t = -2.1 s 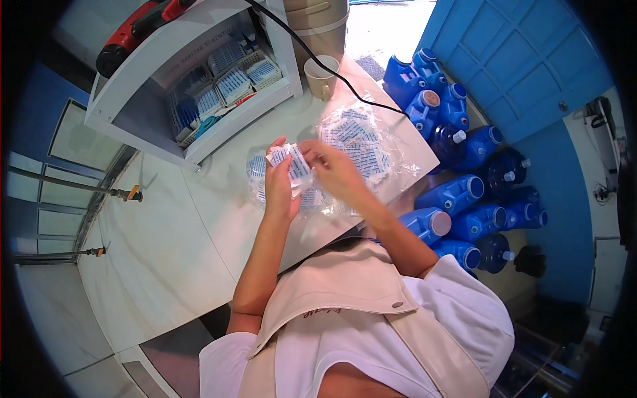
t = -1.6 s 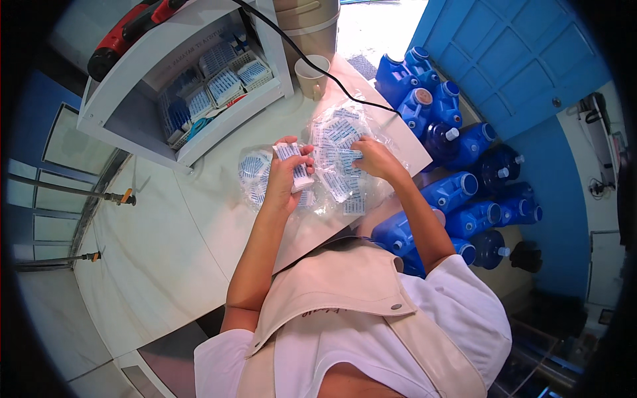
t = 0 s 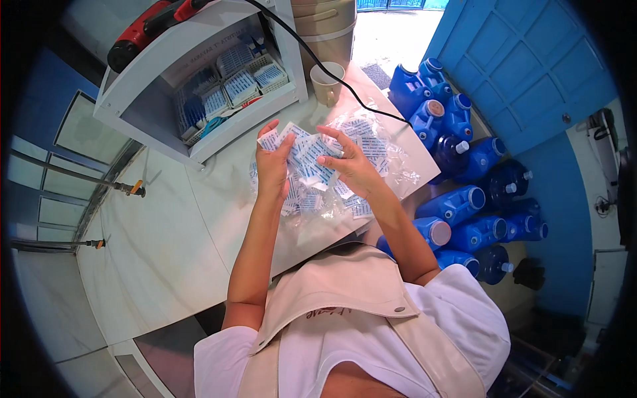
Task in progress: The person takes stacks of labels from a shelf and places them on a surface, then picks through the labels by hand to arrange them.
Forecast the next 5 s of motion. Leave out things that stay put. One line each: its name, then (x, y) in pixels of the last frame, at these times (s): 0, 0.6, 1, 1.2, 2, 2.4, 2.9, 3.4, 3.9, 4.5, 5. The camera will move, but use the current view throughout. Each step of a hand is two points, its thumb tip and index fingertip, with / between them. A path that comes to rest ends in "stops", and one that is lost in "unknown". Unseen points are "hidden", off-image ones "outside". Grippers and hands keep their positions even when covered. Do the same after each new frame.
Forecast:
stack of blue-printed labels: (271, 144) (282, 162) (284, 158) (283, 166) (283, 163) (265, 161) (271, 160) (267, 157) (275, 165) (274, 156) (279, 158)
small bunch of blue-printed labels: (311, 155) (309, 147) (307, 142) (323, 136) (308, 139) (327, 144) (312, 149) (324, 141) (302, 145) (306, 148) (308, 146)
left hand: (295, 137)/(280, 122) (298, 151)/(279, 133) (298, 151)/(279, 133) (294, 153)/(278, 137) (303, 165)/(296, 141) (286, 155)/(269, 139) (287, 151)/(279, 139) (286, 151)/(272, 136) (290, 151)/(285, 134) (295, 156)/(286, 135) (297, 157)/(289, 137)
right hand: (320, 159)/(318, 136) (318, 147)/(314, 148) (314, 140)/(314, 135) (331, 130)/(331, 125) (315, 130)/(313, 125) (334, 140)/(328, 136) (326, 142)/(324, 135) (329, 136)/(323, 130) (314, 144)/(310, 143) (316, 147)/(312, 142) (318, 144)/(316, 137)

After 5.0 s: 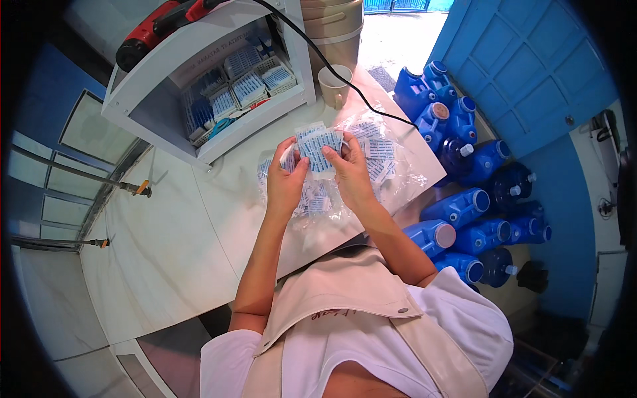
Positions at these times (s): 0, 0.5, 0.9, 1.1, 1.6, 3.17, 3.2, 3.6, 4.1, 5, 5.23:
stack of blue-printed labels: (289, 159) (283, 161) (283, 159) (283, 166) (291, 172) (302, 174) (306, 174) (312, 171) (314, 163) (311, 170) (311, 171)
few blue-printed labels: hidden hidden hidden hidden hidden (370, 153) (371, 154) (367, 157) (351, 145) (340, 146) (340, 148)
left hand: (307, 159)/(298, 139) (302, 160)/(293, 141) (308, 159)/(296, 137) (305, 159)/(297, 140) (298, 153)/(298, 138) (298, 152)/(297, 145) (303, 153)/(302, 144) (316, 155)/(314, 138) (324, 147)/(318, 134) (311, 149)/(321, 131) (305, 147)/(318, 128)
right hand: (327, 146)/(326, 139) (339, 141)/(337, 134) (328, 150)/(325, 145) (329, 146)/(327, 140) (327, 146)/(325, 135) (377, 150)/(373, 141) (379, 150)/(376, 140) (374, 153)/(377, 142) (367, 135)/(363, 133) (344, 141)/(338, 137) (345, 141)/(338, 137)

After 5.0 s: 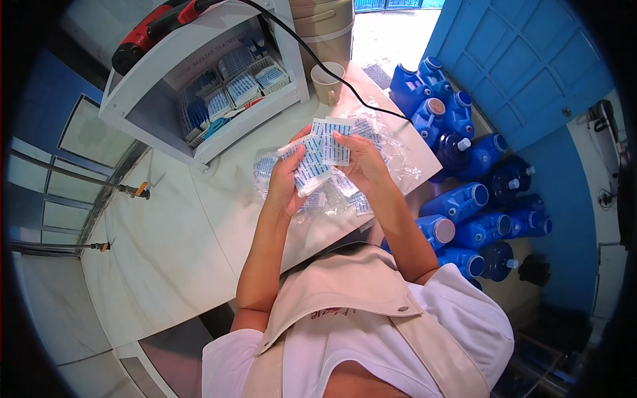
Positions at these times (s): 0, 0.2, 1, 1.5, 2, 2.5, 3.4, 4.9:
stack of blue-printed labels: (305, 166) (304, 166) (306, 163) (296, 153) (303, 169) (331, 169) (300, 150) (293, 162)
few blue-printed labels: (332, 141) (333, 143) (318, 146) hidden hidden hidden hidden hidden
blue-printed plastic label: hidden hidden hidden hidden (365, 151) (368, 150) (336, 144) (325, 139)
left hand: (304, 145)/(314, 127) (298, 143)/(311, 124) (304, 142)/(304, 125) (297, 144)/(296, 130) (309, 157)/(300, 138) (340, 160)/(334, 142) (314, 145)/(302, 134) (300, 149)/(302, 135)
right hand: (336, 136)/(330, 133) (338, 136)/(331, 133) (317, 148)/(316, 143) (307, 161)/(305, 150) (370, 152)/(372, 143) (376, 148)/(379, 140) (332, 149)/(332, 145) (328, 140)/(326, 135)

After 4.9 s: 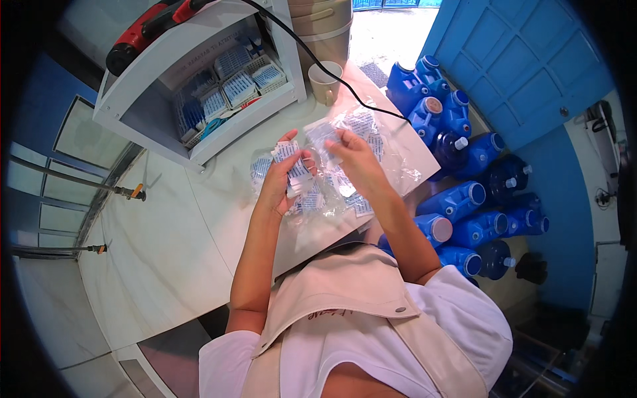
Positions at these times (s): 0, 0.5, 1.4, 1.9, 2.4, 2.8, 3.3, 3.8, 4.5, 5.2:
stack of blue-printed labels: (292, 163) (302, 171) (307, 153) (300, 166) (297, 174) (310, 172) (334, 171) (333, 159) (302, 155) (281, 157)
blue-printed plastic label: hidden (343, 155) (333, 159) (329, 158) hidden hidden hidden hidden hidden hidden
blue-printed plastic label: hidden hidden hidden hidden (363, 150) (359, 155) (366, 152) (360, 153) (342, 145) (315, 134)
left hand: (298, 151)/(300, 135) (301, 158)/(297, 142) (321, 143)/(310, 138) (305, 146)/(302, 135) (304, 162)/(296, 147) (319, 161)/(311, 146) (341, 165)/(336, 152) (343, 148)/(335, 135) (306, 141)/(305, 122) (286, 135)/(281, 120)
right hand: (326, 141)/(325, 136) (352, 163)/(348, 159) (333, 167)/(335, 160) (333, 160)/(334, 153) (335, 172)/(328, 168) (362, 165)/(367, 149) (375, 155)/(377, 144) (376, 146)/(372, 140) (339, 183)/(322, 159) (327, 155)/(327, 148)

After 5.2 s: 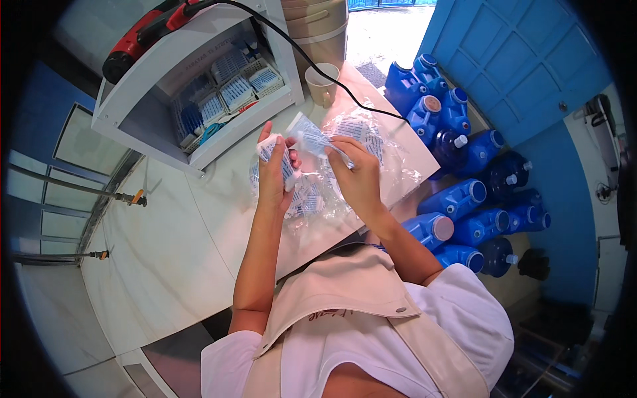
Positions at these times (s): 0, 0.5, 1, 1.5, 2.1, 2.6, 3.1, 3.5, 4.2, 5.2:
stack of blue-printed labels: (279, 161) (286, 163) (302, 173) (294, 169) (249, 149) (198, 88) hidden hidden hidden hidden
blue-printed plastic label: (313, 137) (317, 178) (309, 154) hidden hidden hidden hidden hidden hidden hidden
left hand: (283, 139)/(278, 123) (284, 142)/(286, 130) (274, 143)/(295, 136) (274, 140)/(286, 138) (243, 132)/(251, 136) (202, 76)/(195, 80) (213, 72)/(206, 68) (204, 76)/(198, 71) unknown
right hand: (325, 158)/(325, 151) (323, 170)/(314, 159) (317, 155)/(321, 141) (315, 160)/(317, 150) (268, 164)/(257, 136) (233, 76)/(235, 67) (207, 70)/(208, 59) (200, 75)/(199, 64) (220, 63)/(214, 54) (233, 82)/(230, 80)

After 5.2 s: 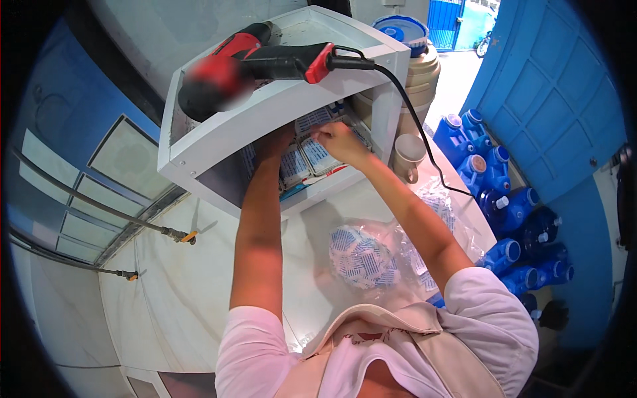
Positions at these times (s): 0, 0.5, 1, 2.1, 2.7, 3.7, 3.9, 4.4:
thin stack of blue-printed labels: hidden hidden hidden (423, 216) (415, 233) (378, 256) (393, 254) (403, 240)
left hand: (288, 117)/(286, 107) (267, 105)/(265, 100) (280, 106)/(276, 99) (415, 219)/(414, 210) (407, 231)/(414, 226) (385, 249)/(389, 231) (398, 245)/(398, 226) (404, 224)/(397, 214)
right hand: (315, 137)/(310, 134) (371, 177)/(359, 171) (394, 184)/(380, 179) (430, 232)/(429, 222) (425, 224)/(421, 215) (428, 228)/(426, 225) (429, 212)/(428, 206) (434, 231)/(432, 231)

